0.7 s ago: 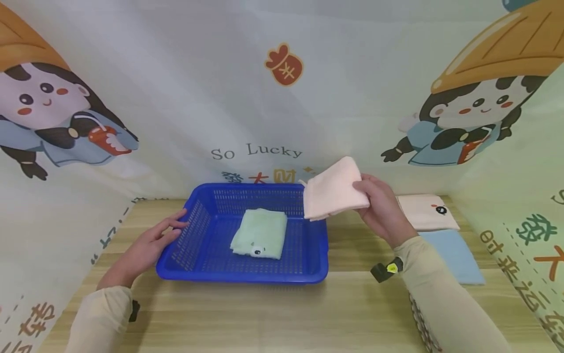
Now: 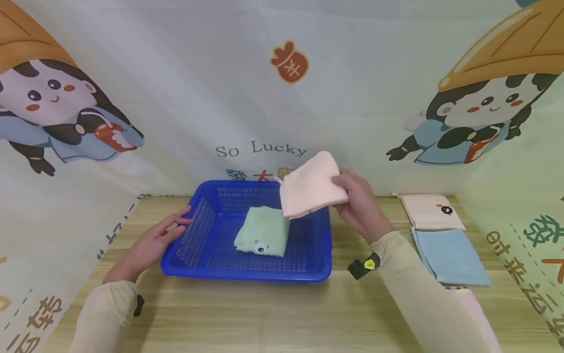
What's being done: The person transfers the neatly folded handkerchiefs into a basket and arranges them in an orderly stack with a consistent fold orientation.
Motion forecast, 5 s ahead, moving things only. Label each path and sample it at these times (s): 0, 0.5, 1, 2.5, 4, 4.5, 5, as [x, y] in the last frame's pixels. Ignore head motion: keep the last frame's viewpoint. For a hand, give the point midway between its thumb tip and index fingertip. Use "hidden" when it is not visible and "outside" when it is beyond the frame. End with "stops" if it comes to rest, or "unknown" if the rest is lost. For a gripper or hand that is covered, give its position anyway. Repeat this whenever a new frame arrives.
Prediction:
plain pale peach folded handkerchief: [312, 186] [303, 186] [294, 188] [268, 191] [254, 215] [256, 222] [259, 223]
right hand: [320, 173] [313, 170] [303, 176] [274, 177] [259, 204] [264, 208] [270, 213]

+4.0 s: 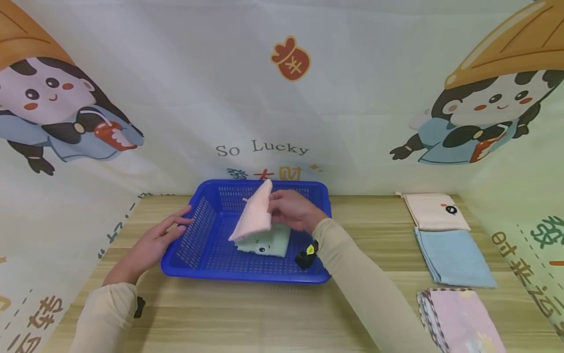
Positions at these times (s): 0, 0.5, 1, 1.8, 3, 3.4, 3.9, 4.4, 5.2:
plain pale peach folded handkerchief: [255, 215] [257, 222] [260, 223] stops
right hand: [260, 203] [265, 208] [271, 213] [276, 209] [284, 191] [288, 197] [303, 201] [328, 202] [363, 214]

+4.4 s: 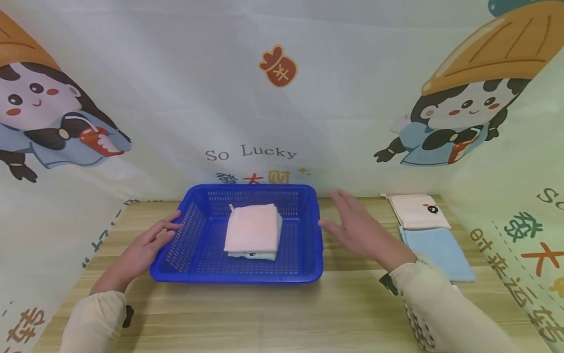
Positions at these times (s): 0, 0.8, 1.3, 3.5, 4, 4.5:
pink folded handkerchief with checkered trim: [421, 327] [421, 327] [421, 327] [421, 327] [421, 327] [440, 315]
right hand: [316, 203] [350, 215] [370, 226] unknown

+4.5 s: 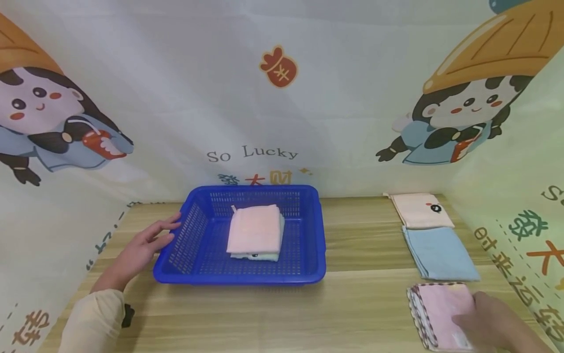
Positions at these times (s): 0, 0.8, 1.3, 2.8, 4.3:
pink folded handkerchief with checkered trim: [444, 316] [436, 305] [432, 300] [406, 238] [367, 204]
right hand: [446, 304] [434, 284] [429, 276] [410, 225] [374, 189]

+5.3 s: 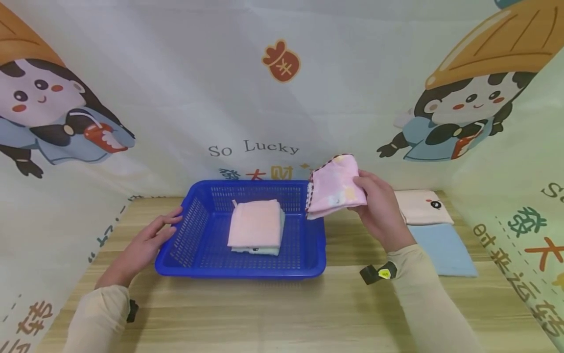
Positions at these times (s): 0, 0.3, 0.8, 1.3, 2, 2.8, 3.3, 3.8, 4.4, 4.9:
pink folded handkerchief with checkered trim: [336, 186] [322, 189] [308, 186] [293, 187] [268, 193] [254, 193] [246, 198] [247, 206] [247, 215] [251, 216]
right hand: [340, 174] [327, 175] [315, 172] [298, 173] [274, 182] [261, 180] [249, 185] [253, 195] [252, 207] [263, 212]

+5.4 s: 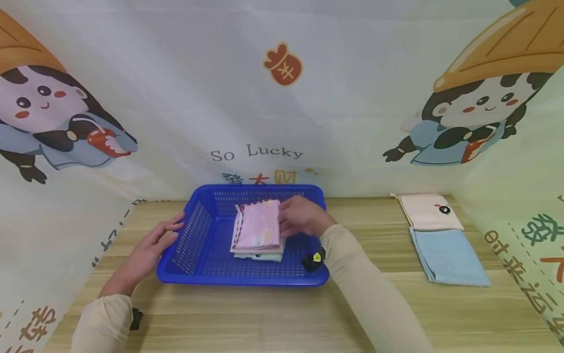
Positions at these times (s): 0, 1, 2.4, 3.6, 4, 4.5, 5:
right hand: [272, 211] [284, 201] [306, 201] [354, 204] [370, 211] [394, 219] [418, 230]

